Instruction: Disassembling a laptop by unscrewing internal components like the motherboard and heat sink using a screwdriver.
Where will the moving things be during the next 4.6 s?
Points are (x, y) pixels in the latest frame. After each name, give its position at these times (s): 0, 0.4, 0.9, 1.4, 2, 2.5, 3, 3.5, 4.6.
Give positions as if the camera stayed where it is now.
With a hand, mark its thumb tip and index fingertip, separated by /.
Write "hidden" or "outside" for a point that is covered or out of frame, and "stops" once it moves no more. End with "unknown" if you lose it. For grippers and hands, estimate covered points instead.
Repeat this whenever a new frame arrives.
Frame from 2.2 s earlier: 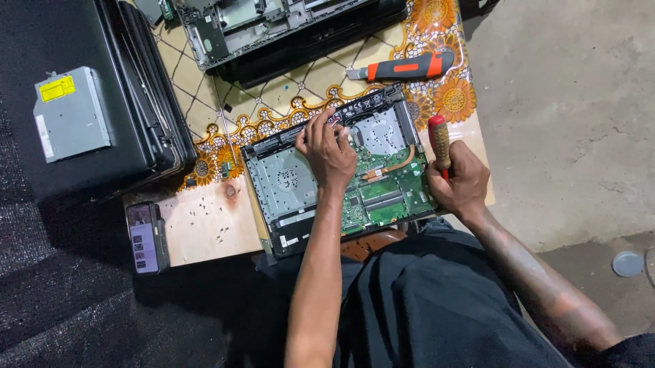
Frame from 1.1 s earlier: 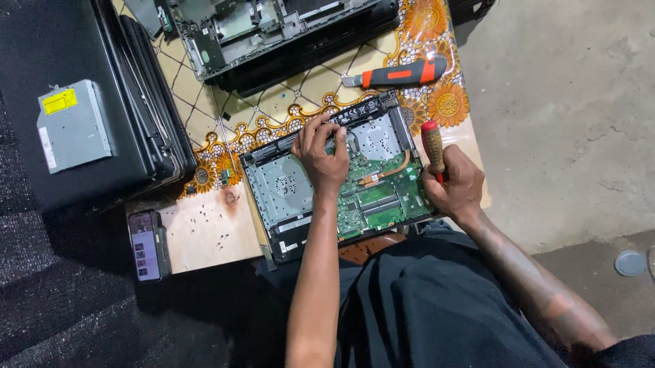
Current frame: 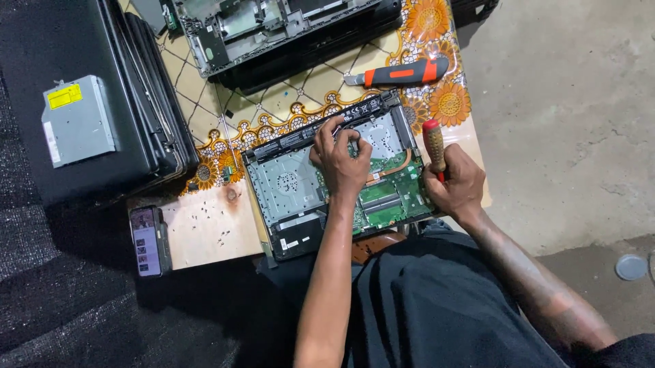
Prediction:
red and gold screwdriver: (436, 151) (437, 151) (442, 145) (354, 114) (353, 107) (346, 113) (415, 105) (446, 138) (449, 143)
long black laptop battery: (317, 128) (317, 128) (317, 128) (317, 128) (317, 128) (317, 128) (317, 128) (317, 128) (294, 92)
left hand: (358, 144)/(357, 142) (358, 141)/(357, 140) (361, 158)/(353, 143) (357, 167)/(350, 157) (354, 168)/(349, 157) (356, 169)/(345, 156) (354, 167)/(342, 153) (337, 167)/(334, 148) (269, 115)/(269, 100)
right hand: (432, 166)/(444, 173) (431, 165)/(444, 173) (432, 162)/(441, 166) (355, 148)/(363, 140) (352, 146)/(361, 140) (345, 151)/(358, 146) (398, 136)/(404, 140) (419, 157)/(428, 161) (429, 155)/(441, 162)

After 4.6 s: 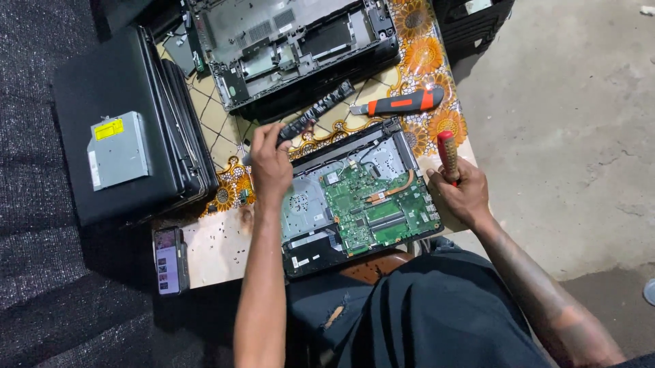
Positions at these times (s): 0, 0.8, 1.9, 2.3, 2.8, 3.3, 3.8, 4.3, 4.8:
red and gold screwdriver: (449, 162) (449, 163) (421, 152) (449, 197) (460, 202) (461, 202) (466, 198) stops
left hand: (283, 140)/(283, 127) (289, 142)/(286, 130) (375, 261)/(339, 231) (374, 256)/(344, 234) (357, 248)/(336, 233) (360, 252)/(340, 235) (356, 251)/(342, 235) stops
right hand: (431, 173)/(443, 180) (430, 173)/(442, 181) (403, 167)/(426, 172) (432, 212)/(436, 204) (436, 218)/(435, 204) (436, 220)/(436, 200) (441, 215)/(438, 200) stops

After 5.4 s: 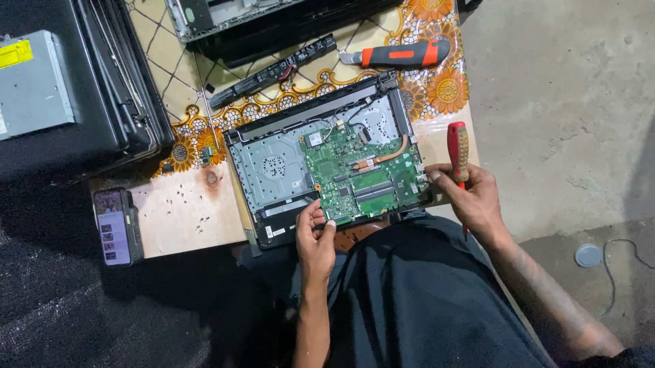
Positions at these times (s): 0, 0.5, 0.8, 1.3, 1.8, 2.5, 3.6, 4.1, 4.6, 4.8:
red and gold screwdriver: (461, 165) (534, 157) (527, 160) (499, 167) (494, 165) (490, 162) (369, 104) (419, 79) (460, 91) (457, 95)
thin black cable with connector: (358, 125) (358, 125) (358, 125) (358, 125) (358, 125) (358, 125) (356, 128) (392, 107) (422, 109) (423, 111)
left hand: (330, 225)/(319, 203) (344, 223)/(315, 203) (354, 234)/(315, 201) (349, 227)/(316, 199) (349, 227)/(315, 202) (351, 226)/(316, 201) (348, 225)/(316, 204) (344, 223)/(317, 199) stops
right hand: (429, 176)/(425, 171) (527, 162)/(497, 176) (496, 159)/(491, 154) (467, 159)/(469, 149) (462, 159)/(464, 151) (458, 156)/(459, 148) (357, 141)/(366, 123) (399, 110)/(410, 100) (437, 116)/(448, 108) (430, 119)/(447, 113)

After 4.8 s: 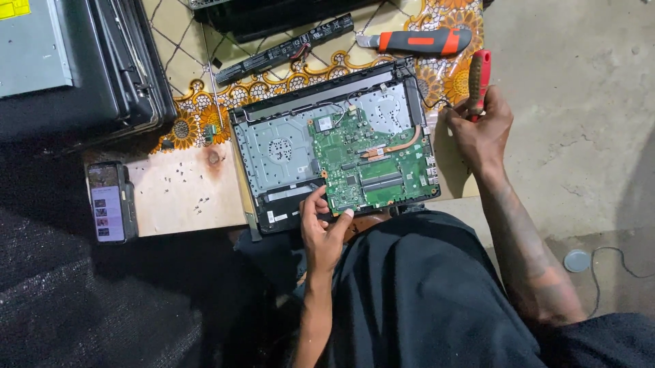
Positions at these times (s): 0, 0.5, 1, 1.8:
red and gold screwdriver: (478, 88) (476, 89) (477, 89) (451, 80)
thin black cable with connector: (439, 103) (439, 102) (439, 102) (419, 104)
right hand: (447, 111)/(466, 106) (446, 111)/(465, 108) (447, 111)/(465, 109) (419, 109)/(440, 99)

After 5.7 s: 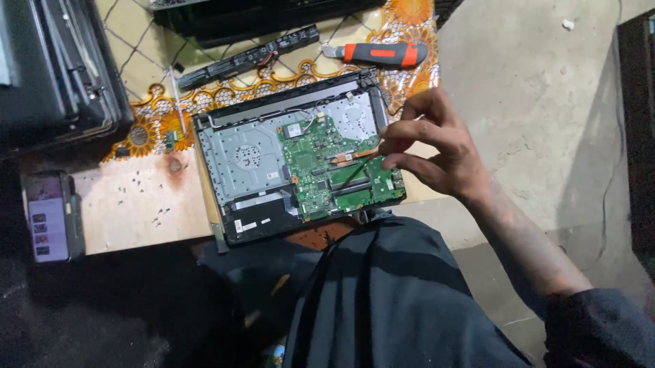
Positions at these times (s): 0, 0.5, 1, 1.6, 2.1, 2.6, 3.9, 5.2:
red and gold screwdriver: (394, 141) (393, 136) (398, 145) (387, 162) (385, 142) (400, 143) (451, 138) (431, 118)
right hand: (379, 160)/(382, 139) (381, 166)/(379, 154) (376, 158)/(387, 135) (363, 165)/(364, 155) (367, 154)/(369, 152) (378, 158)/(377, 159) (402, 149)/(406, 141) (403, 153)/(417, 147)

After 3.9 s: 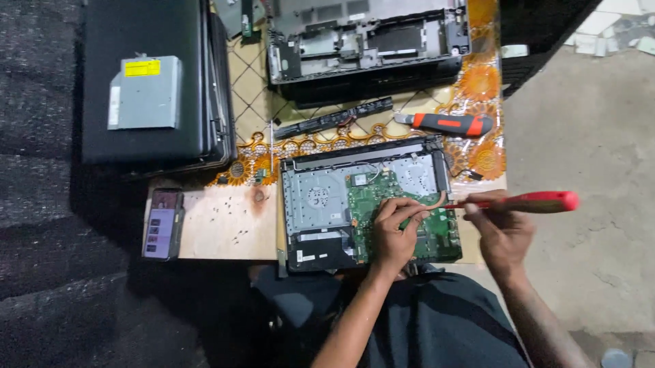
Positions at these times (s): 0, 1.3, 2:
red and gold screwdriver: (515, 203) (495, 182) (477, 212)
green motherboard with copper heat pipe: (392, 214) (392, 214) (413, 221)
left hand: (422, 208)/(425, 207) (308, 227)/(306, 217) (381, 256)/(358, 235)
right hand: (463, 207)/(468, 200) (464, 211)/(479, 207) (452, 236)/(462, 234)

